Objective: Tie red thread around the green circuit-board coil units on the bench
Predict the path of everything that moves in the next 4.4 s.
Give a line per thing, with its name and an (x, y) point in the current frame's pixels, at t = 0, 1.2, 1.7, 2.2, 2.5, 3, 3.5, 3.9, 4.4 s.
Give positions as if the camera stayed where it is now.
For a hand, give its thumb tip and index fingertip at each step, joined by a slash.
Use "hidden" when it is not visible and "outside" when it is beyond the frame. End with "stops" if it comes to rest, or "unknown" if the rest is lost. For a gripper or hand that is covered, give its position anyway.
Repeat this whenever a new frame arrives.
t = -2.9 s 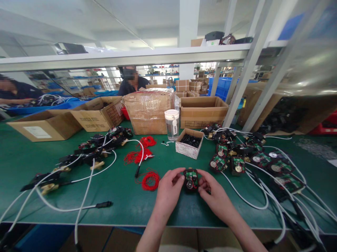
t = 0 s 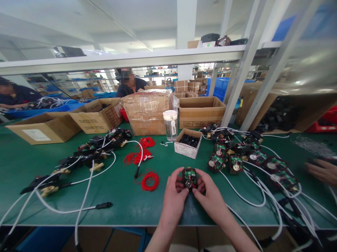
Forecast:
small black plastic part: hidden hidden hidden (192, 141) (200, 172) (205, 179) (198, 184) (199, 182) (192, 179)
left hand: (186, 191)/(183, 170) (178, 193)/(176, 171) (177, 194)/(176, 174) (177, 194)/(177, 174) (177, 193)/(177, 175) (177, 193)/(177, 175) (177, 193)/(176, 175) (180, 194)/(178, 172) (188, 187)/(191, 168)
right hand: (196, 190)/(193, 171) (199, 140)/(195, 139) (185, 143)/(187, 139) (191, 140)/(191, 146) (203, 171)/(197, 170) (208, 181)/(202, 175) (200, 186)/(198, 175) (200, 184)/(197, 183) (193, 180)/(193, 183)

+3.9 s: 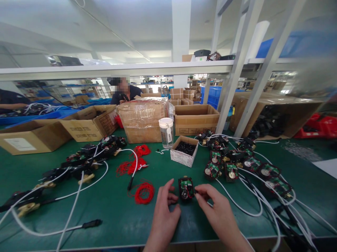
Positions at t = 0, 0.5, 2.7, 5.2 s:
black coil unit with green circuit board and white cable: (83, 172) (83, 172) (83, 172) (64, 182)
small black plastic part: (195, 192) (189, 190) hidden hidden
left hand: (176, 207)/(174, 181) (184, 199)/(188, 177) (181, 199)/(184, 178) (74, 176)/(62, 176)
right hand: (197, 195)/(194, 193) (189, 190)/(190, 193) (205, 201)/(201, 195) unknown

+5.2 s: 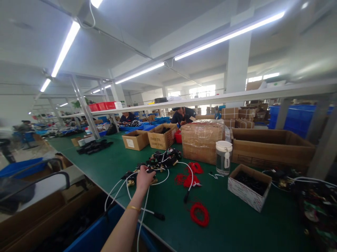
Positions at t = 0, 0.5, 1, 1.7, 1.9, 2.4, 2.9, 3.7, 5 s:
black coil unit with green circuit board and white cable: (149, 173) (156, 197) (236, 216) (252, 243) (254, 242) (257, 235) (257, 236) (256, 233) (256, 233)
left hand: (154, 171)/(149, 168) (153, 192)/(153, 180) (236, 230)/(225, 203) outside/(241, 220) outside/(250, 223) outside/(253, 218) outside/(251, 215) (196, 210)/(198, 212) (230, 242)/(234, 242)

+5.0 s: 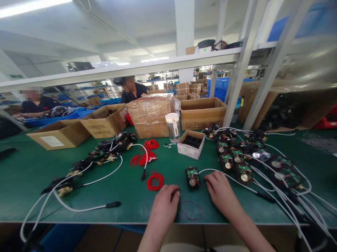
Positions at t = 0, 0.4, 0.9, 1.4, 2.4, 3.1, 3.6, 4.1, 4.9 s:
thin red thread loop: (192, 210) (194, 211) (192, 210) (191, 208) (193, 209) (192, 189) (196, 188) (197, 185) hidden
left hand: (177, 193)/(180, 191) (179, 213)/(187, 206) (181, 226)/(189, 219) (183, 226)/(190, 227) (189, 224)/(194, 226) (194, 189)/(190, 189) (192, 184)/(187, 184) (192, 184)/(192, 187) (195, 175)/(197, 176)
right hand: (209, 182)/(204, 182) (216, 200)/(210, 199) (205, 224)/(198, 221) (198, 226)/(193, 226) (207, 225)/(201, 215) (202, 213)/(190, 193) (207, 197)/(199, 182) (206, 183)/(199, 178) (201, 174)/(193, 168)

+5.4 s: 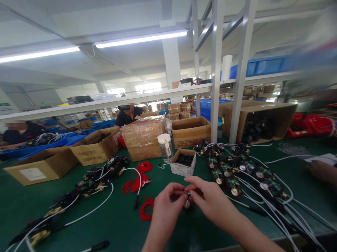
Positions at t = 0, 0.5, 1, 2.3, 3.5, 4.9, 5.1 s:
left hand: (189, 195)/(187, 191) (187, 192)/(185, 189) (190, 196)/(186, 193) (182, 200)/(185, 201) (179, 195)/(182, 195) (177, 191)/(180, 192) (179, 189)/(182, 191)
right hand: (191, 191)/(183, 181) (193, 189)/(189, 186) (191, 193)/(193, 197) (193, 197)/(192, 199) (191, 190)/(190, 194) (191, 185)/(190, 187) (189, 186)/(188, 189)

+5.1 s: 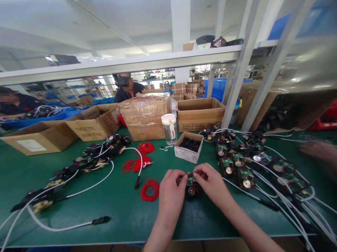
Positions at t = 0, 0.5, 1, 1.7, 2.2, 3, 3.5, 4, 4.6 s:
left hand: (184, 176)/(187, 177) (182, 179)/(184, 177) (184, 177)/(185, 178) (184, 180)/(184, 177) (186, 192)/(183, 179) (191, 196)/(189, 186) (189, 196)/(189, 186) (186, 202)/(179, 175) (191, 195)/(182, 179)
right hand: (195, 173)/(194, 176) (194, 173)/(194, 176) (194, 173)/(193, 176) (197, 176)/(195, 175) (200, 189)/(198, 186) (199, 195)/(197, 189) (199, 194)/(198, 190) (199, 150)/(197, 151) (184, 149)/(185, 146)

